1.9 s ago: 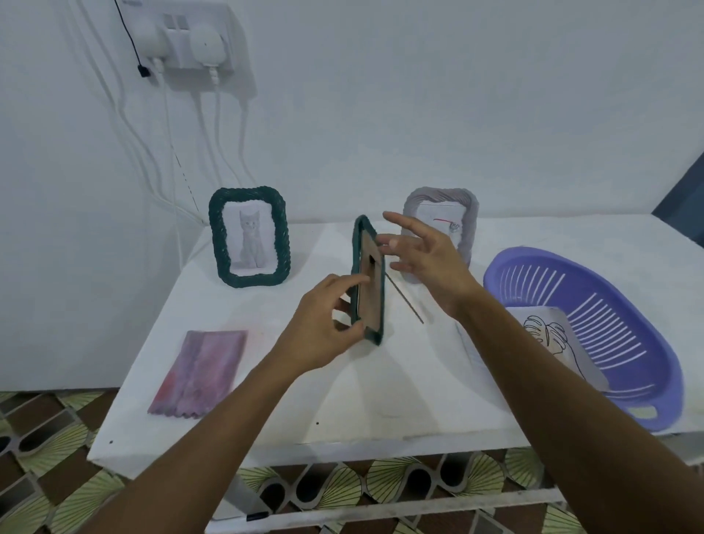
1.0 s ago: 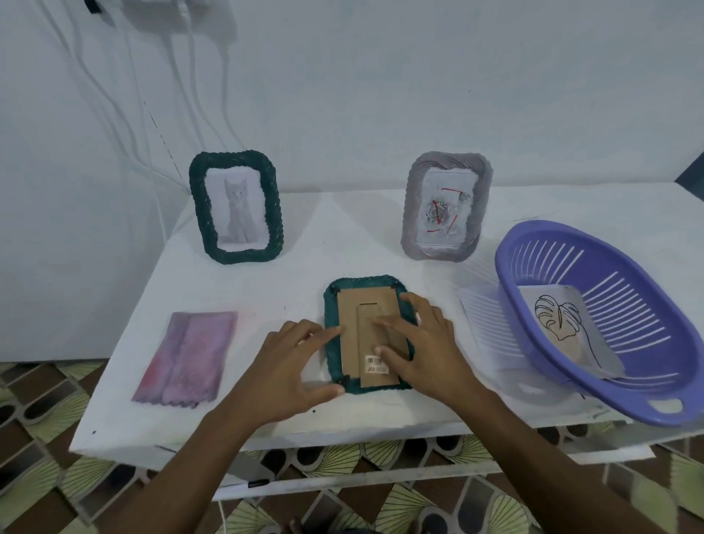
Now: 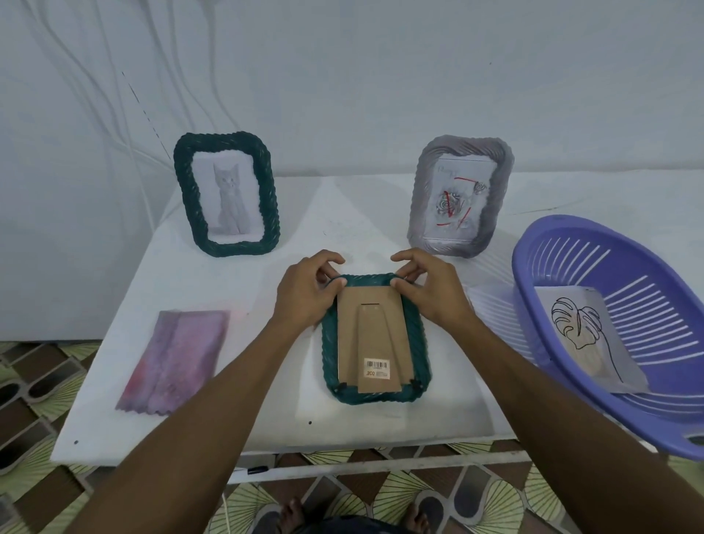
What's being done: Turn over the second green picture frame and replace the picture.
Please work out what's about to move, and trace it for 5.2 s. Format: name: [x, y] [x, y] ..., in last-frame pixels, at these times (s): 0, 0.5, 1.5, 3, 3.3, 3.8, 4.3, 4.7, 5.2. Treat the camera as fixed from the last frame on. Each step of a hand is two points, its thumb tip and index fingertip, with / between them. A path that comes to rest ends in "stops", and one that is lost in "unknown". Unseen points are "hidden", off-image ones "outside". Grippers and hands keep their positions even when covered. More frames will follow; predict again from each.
brown cardboard frame backing: [374, 337] [374, 337] [374, 337] [293, 331] [286, 340] [277, 342] [271, 345] stops
white-backed picture sheet: hidden hidden hidden [368, 336] [368, 336] [368, 336] [368, 336] [371, 336] [428, 311]
left hand: [343, 281]/[346, 264] [339, 292]/[337, 269] [339, 402]/[341, 387] [310, 346]/[292, 302] [299, 354]/[285, 317] [297, 349]/[283, 318] [356, 339]/[331, 306] [349, 336]/[342, 302] [399, 306]/[402, 283]
right hand: [394, 282]/[393, 262] [401, 295]/[394, 275] [407, 403]/[403, 383] [404, 334]/[401, 317] [405, 335]/[400, 316] [406, 335]/[401, 316] [406, 333]/[401, 315] [408, 331]/[402, 314] [509, 281]/[508, 263]

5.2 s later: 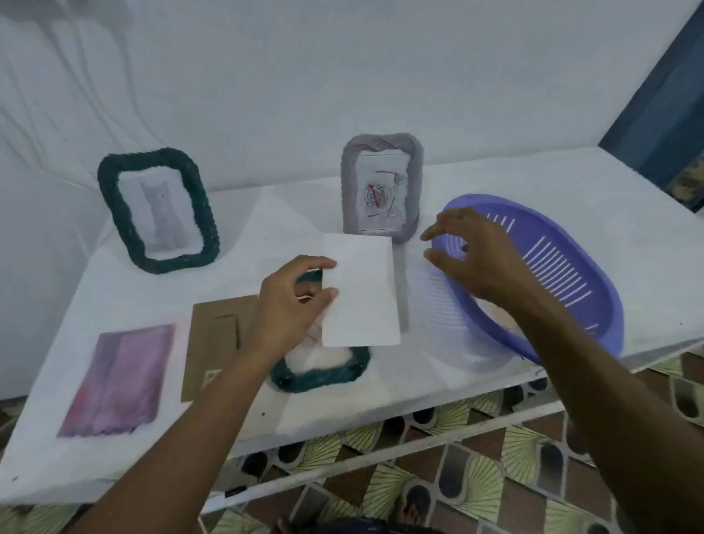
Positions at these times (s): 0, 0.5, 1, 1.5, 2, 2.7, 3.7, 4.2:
white-backed picture sheet: [360, 290] [436, 290] [443, 307] [435, 305] stops
leaf drawing print: [504, 314] [504, 314] [504, 314] [508, 298] [507, 304] [518, 286] [306, 327] [306, 329]
left hand: [333, 289]/[333, 268] [416, 287]/[411, 266] [433, 305]/[423, 283] [433, 264]/[425, 243] [462, 270]/[452, 245] [463, 269]/[453, 239] [291, 321]/[289, 292] [284, 323]/[278, 299]
right hand: [426, 253]/[423, 238] [473, 240]/[463, 228] [451, 256]/[444, 248] [473, 257]/[469, 246] [465, 289]/[469, 257] [491, 254]/[486, 237] [333, 303]/[329, 293] [333, 313]/[334, 296]

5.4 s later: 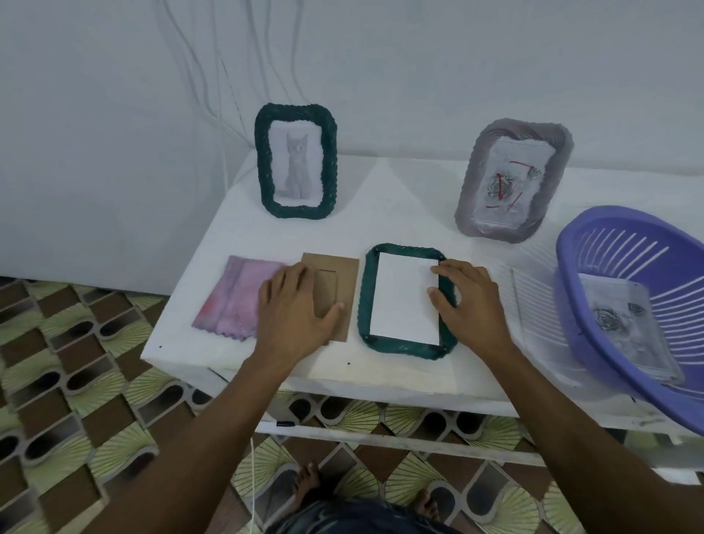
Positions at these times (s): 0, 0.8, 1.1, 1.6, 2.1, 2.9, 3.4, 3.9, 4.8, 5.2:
brown cardboard frame backing: [326, 297] [388, 274] [411, 284] [406, 294] [408, 295] [405, 302] [406, 302] [406, 302] [406, 302] [402, 290]
left hand: [339, 302]/[313, 277] [402, 284]/[374, 243] [391, 272]/[388, 248] [383, 290]/[381, 263] [388, 293]/[385, 265] [385, 298]/[380, 276] [387, 264]/[383, 247] [387, 267]/[385, 255] [375, 347]/[379, 323] [373, 327]/[377, 315]
right hand: [433, 290]/[433, 271] [422, 261]/[423, 239] [443, 267]/[442, 245] [435, 276]/[433, 256] [434, 280]/[430, 260] [429, 292]/[428, 280] [431, 266]/[434, 252] [430, 267]/[431, 257] [434, 355]/[435, 327] [431, 334]/[432, 311]

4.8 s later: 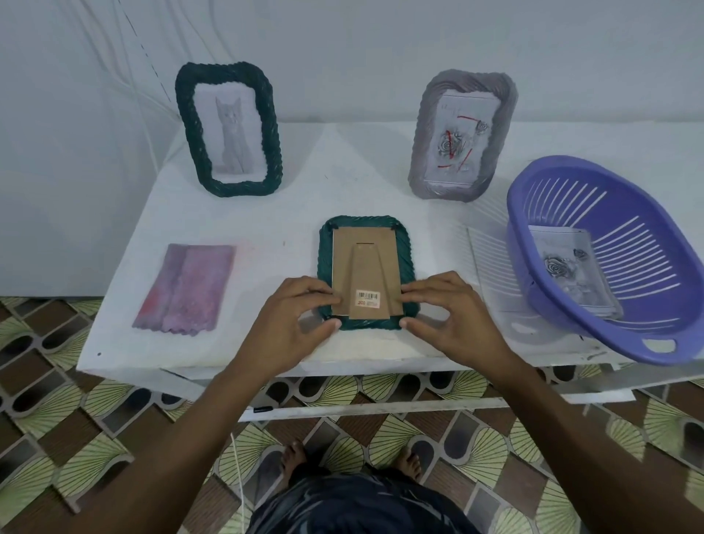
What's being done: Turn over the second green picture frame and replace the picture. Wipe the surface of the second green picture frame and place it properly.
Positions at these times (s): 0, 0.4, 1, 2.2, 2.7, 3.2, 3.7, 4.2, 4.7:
green woven picture frame: [367, 273] [363, 262] [337, 254] [257, 232] [346, 250] [350, 273] stops
brown cardboard frame backing: [366, 272] [362, 261] [337, 253] hidden hidden hidden hidden hidden hidden
leaf drawing print: hidden hidden hidden [261, 232] [346, 246] [350, 269] stops
pink-purple cloth: [187, 288] [187, 288] [187, 288] [187, 288] [187, 288] [187, 288] [192, 288] [299, 250] [301, 282]
left hand: [339, 322]/[341, 297] [335, 302]/[339, 289] [307, 281]/[307, 273] [245, 229]/[247, 195] [311, 267]/[304, 226] [317, 288]/[311, 257] [215, 281]/[221, 258] [318, 251]/[331, 236] [320, 290]/[336, 274]
right hand: [399, 322]/[398, 294] [394, 301]/[394, 278] [376, 283]/[377, 255] [333, 249]/[324, 229] [382, 243]/[384, 225] [383, 269]/[384, 253] stops

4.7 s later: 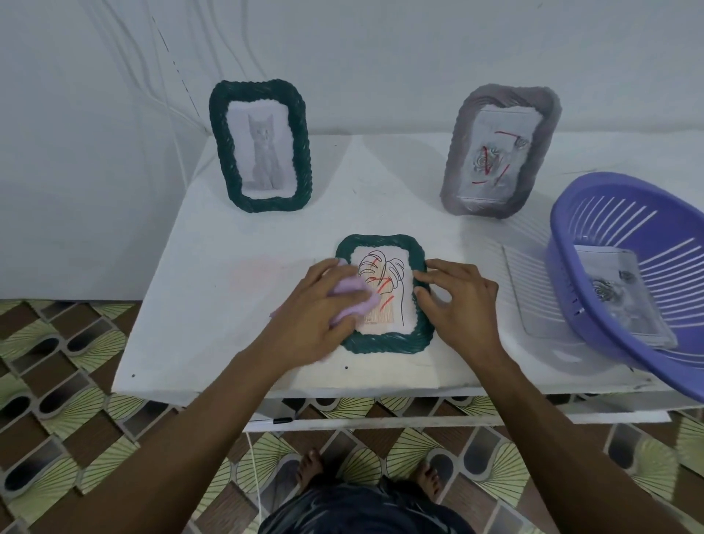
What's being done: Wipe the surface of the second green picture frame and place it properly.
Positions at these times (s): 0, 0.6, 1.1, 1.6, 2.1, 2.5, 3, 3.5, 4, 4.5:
pink-purple cloth: [332, 303] [344, 309] [348, 314] [342, 312] [234, 300] [255, 290] [334, 300] [332, 310] [224, 299] [212, 305]
left hand: [353, 312]/[369, 296] [365, 317]/[380, 304] [372, 322]/[387, 309] [364, 320]/[380, 306] [251, 294]/[258, 276] [263, 283]/[274, 258] [357, 294]/[369, 289] [356, 305]/[369, 294] [246, 299]/[244, 268] [267, 310]/[245, 269]

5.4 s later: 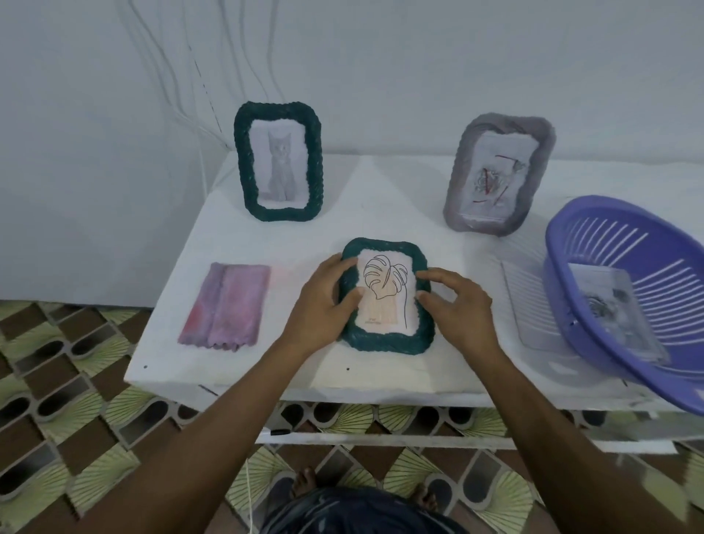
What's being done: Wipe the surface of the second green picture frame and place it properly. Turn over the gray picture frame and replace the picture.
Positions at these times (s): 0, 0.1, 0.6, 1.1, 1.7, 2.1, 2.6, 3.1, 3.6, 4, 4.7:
green woven picture frame: [386, 295] [382, 282] [396, 202] [392, 163] stops
leaf drawing print: [386, 292] [382, 280] [396, 201] [393, 163] stops
gray woven picture frame: [499, 174] [499, 174] [499, 174] [499, 174] [499, 174] [497, 175] [484, 186] [403, 234] [394, 215] [402, 262] [397, 311]
left hand: [359, 288]/[357, 260] [355, 277]/[359, 246] [370, 208]/[385, 163] [366, 179]/[383, 135] [369, 168]/[377, 128] [467, 219]/[478, 182] [454, 212]/[464, 182] [374, 254]/[375, 221] [407, 281]/[415, 226] [387, 308]/[374, 254] [372, 345]/[360, 295]
right hand: [420, 291]/[418, 274] [423, 280]/[420, 261] [434, 195]/[435, 170] [424, 168]/[424, 140] [434, 166]/[438, 141] [536, 149]/[537, 131] [546, 166]/[540, 140] [454, 193]/[451, 172] [424, 164]/[419, 139] [417, 274]/[415, 246] [413, 320]/[410, 293]

